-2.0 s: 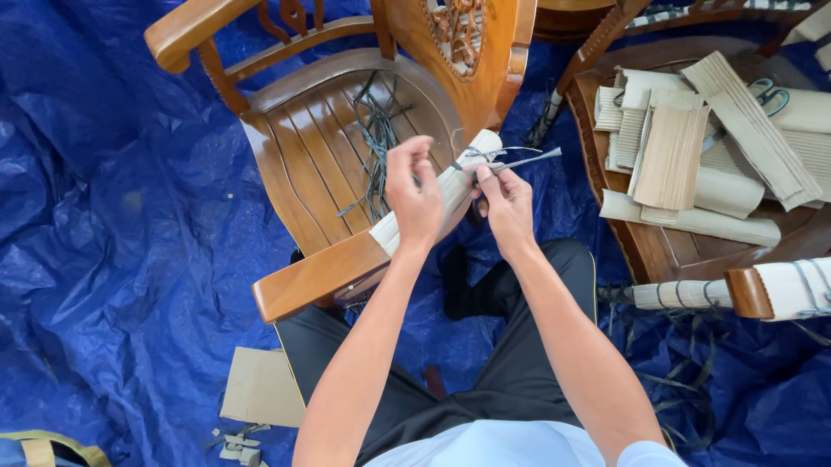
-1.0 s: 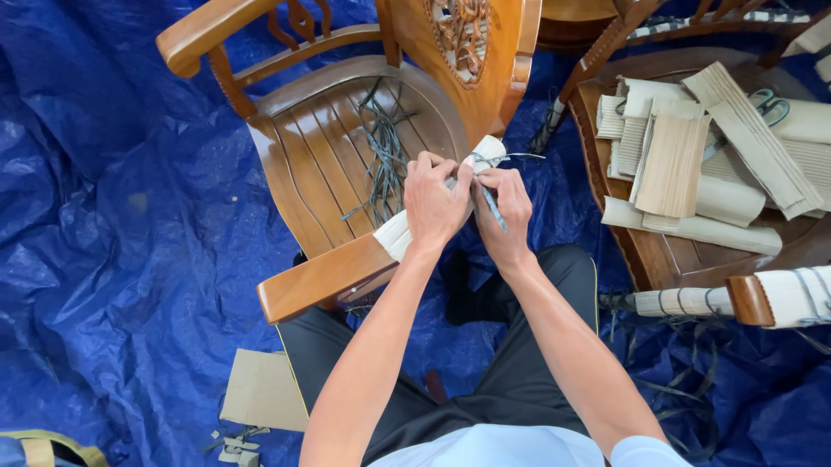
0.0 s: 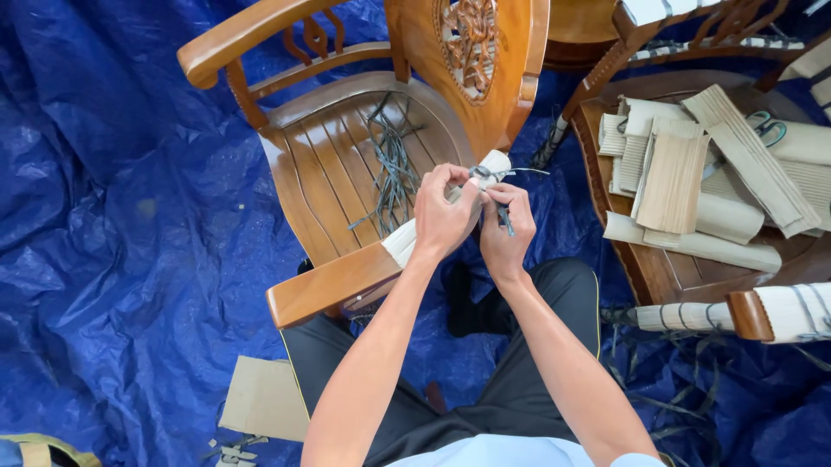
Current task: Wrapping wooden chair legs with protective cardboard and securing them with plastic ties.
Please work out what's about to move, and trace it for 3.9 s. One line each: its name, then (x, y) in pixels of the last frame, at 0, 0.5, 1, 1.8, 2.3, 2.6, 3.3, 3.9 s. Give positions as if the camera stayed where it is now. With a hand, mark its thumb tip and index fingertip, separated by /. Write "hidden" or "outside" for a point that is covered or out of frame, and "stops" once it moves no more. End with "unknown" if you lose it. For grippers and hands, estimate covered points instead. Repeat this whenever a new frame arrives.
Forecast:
left hand: (474, 185)/(467, 180) (470, 174)/(466, 172) (470, 176)/(467, 169) (453, 161)/(449, 162) (452, 164)/(447, 163) (467, 177)/(465, 172) (481, 184)/(480, 178) (475, 196)/(473, 184)
right hand: (482, 195)/(490, 195) (488, 202)/(489, 206) (491, 203)/(487, 207) (479, 222)/(474, 213) (496, 201)/(489, 197) (495, 196)/(490, 190) (481, 190)/(479, 189) (492, 187)/(486, 193)

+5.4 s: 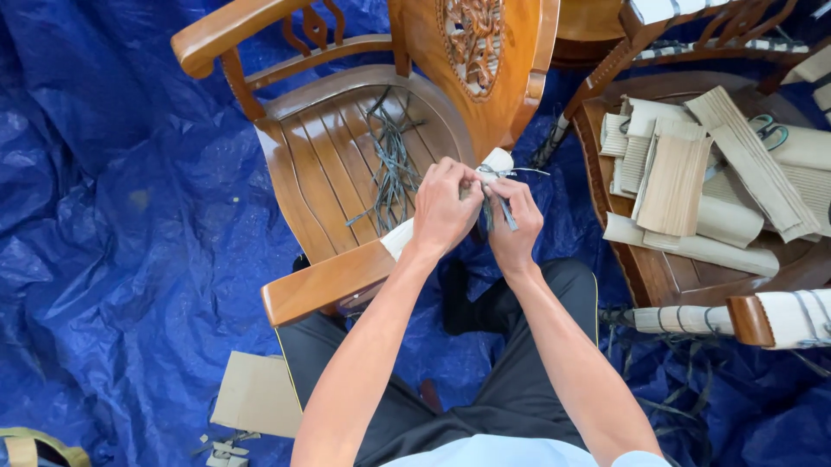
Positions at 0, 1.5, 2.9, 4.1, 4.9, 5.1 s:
grey plastic tie: (488, 191) (475, 193) (472, 184) stops
grey plastic tie: hidden (386, 168) (378, 113) (470, 194) (457, 186) (465, 196)
left hand: (476, 186)/(475, 179) (382, 178)/(381, 167) (376, 125)/(375, 112) (461, 212)/(449, 190) (452, 181)/(446, 179) (453, 186)/(451, 179)
right hand: (489, 189)/(495, 185) (499, 238)/(498, 236) (390, 256)/(387, 245) (467, 201)/(462, 198) (467, 224)/(463, 237) (477, 236)/(468, 244)

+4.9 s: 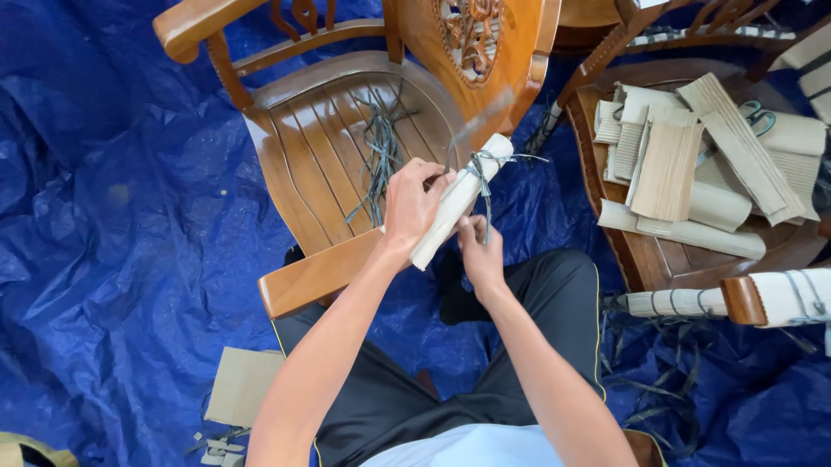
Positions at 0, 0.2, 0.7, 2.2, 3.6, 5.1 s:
grey plastic tie: (454, 179) (464, 189) (471, 194) (464, 188) (469, 189) (466, 197)
left hand: (451, 174)/(444, 172) (453, 179)/(450, 172) (450, 191)/(452, 182) (459, 189)/(454, 181) (460, 191)/(451, 190) (445, 158)/(442, 162)
right hand: (465, 217)/(460, 231) (476, 229)/(467, 237) (490, 224)/(479, 227) (466, 186)/(468, 184) (469, 197)/(476, 191) (469, 214)/(475, 200)

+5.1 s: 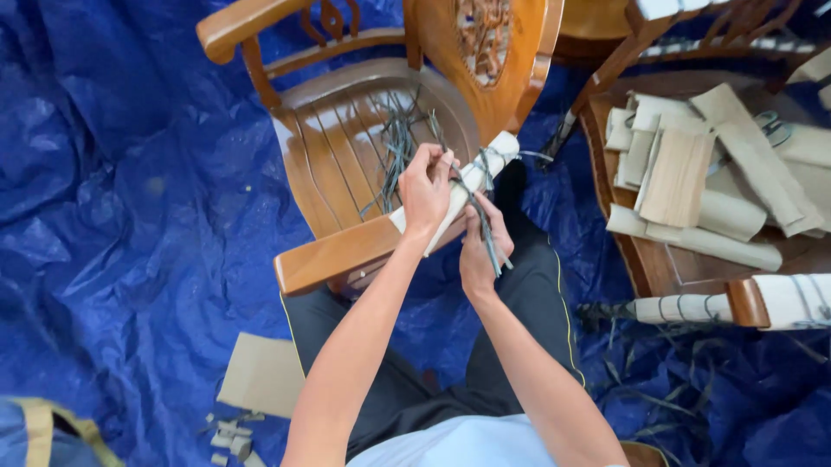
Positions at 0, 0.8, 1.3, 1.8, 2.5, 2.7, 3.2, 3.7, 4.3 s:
grey plastic tie: (467, 192) (468, 187) (479, 190) (488, 174) (454, 187) (458, 190) (463, 183) (466, 189) (462, 193)
left hand: (448, 154)/(445, 158) (446, 164)/(443, 166) (470, 198)/(473, 184) (481, 175)/(484, 165) (453, 187)/(459, 180) (455, 189)/(458, 181) (457, 183)/(459, 176) (458, 183)/(455, 174) (452, 182)/(452, 166)
right hand: (470, 209)/(476, 196) (478, 193)/(477, 192) (473, 194)/(466, 185) (473, 188)/(471, 193) (462, 189)/(460, 185) (466, 194)/(465, 182) (469, 187)/(473, 181) (469, 191)/(475, 190) (471, 228)/(474, 230)

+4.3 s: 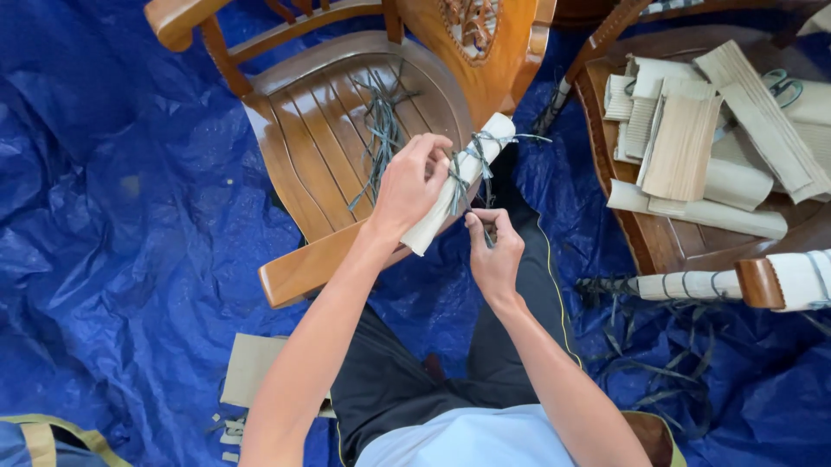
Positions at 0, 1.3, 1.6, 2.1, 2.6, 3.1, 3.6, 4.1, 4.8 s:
grey plastic tie: (460, 182) (447, 196) stops
grey plastic tie: hidden hidden hidden hidden (378, 170) (393, 160) (399, 196) (402, 208) (390, 191)
folded corrugated cardboard strip: (456, 185) (446, 193) (428, 201) stops
left hand: (448, 170)/(446, 153) (433, 226)/(425, 173) (374, 170)/(370, 167) (364, 181)/(363, 178) (372, 161)/(380, 160) (397, 160)/(397, 144) (398, 202)/(394, 192) (401, 205)/(403, 207) (390, 182)/(397, 186)
right hand: (470, 216)/(473, 218) (470, 165)/(472, 166) (385, 166)/(392, 162) (379, 165)/(389, 163) (384, 173)/(395, 171) (396, 172)/(407, 170) (410, 211)/(421, 207) (404, 210)/(400, 189) (391, 187)/(393, 195)

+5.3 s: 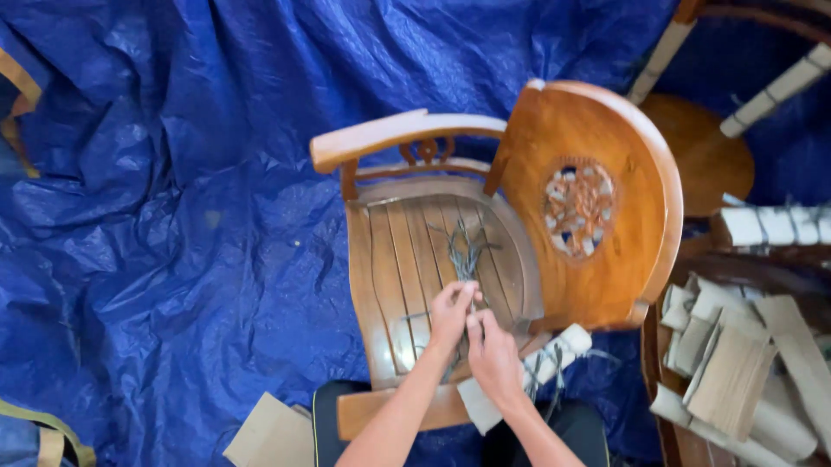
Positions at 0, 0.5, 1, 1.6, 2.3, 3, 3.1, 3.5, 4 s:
grey plastic tie: (473, 306) (575, 360) (501, 381) (499, 368) (495, 328) (494, 349) (501, 354) (513, 384) (508, 367)
folded corrugated cardboard strip: (519, 377) (524, 362) (542, 365) (542, 381) (532, 390) stops
left hand: (472, 288)/(476, 289) (490, 355)/(479, 329) (502, 388)/(502, 338) (510, 363)/(499, 328) (501, 327)/(503, 325) (502, 342)/(505, 336) (504, 348)/(507, 342) (504, 377)/(515, 369) (506, 370)/(506, 360)
right hand: (472, 321)/(474, 324) (566, 379)/(553, 376) (508, 394)/(498, 389) (501, 356)/(500, 357) (501, 362)/(496, 362) (512, 426)/(496, 424) (509, 425)/(494, 424) (512, 399)/(501, 407) (519, 374)/(514, 368)

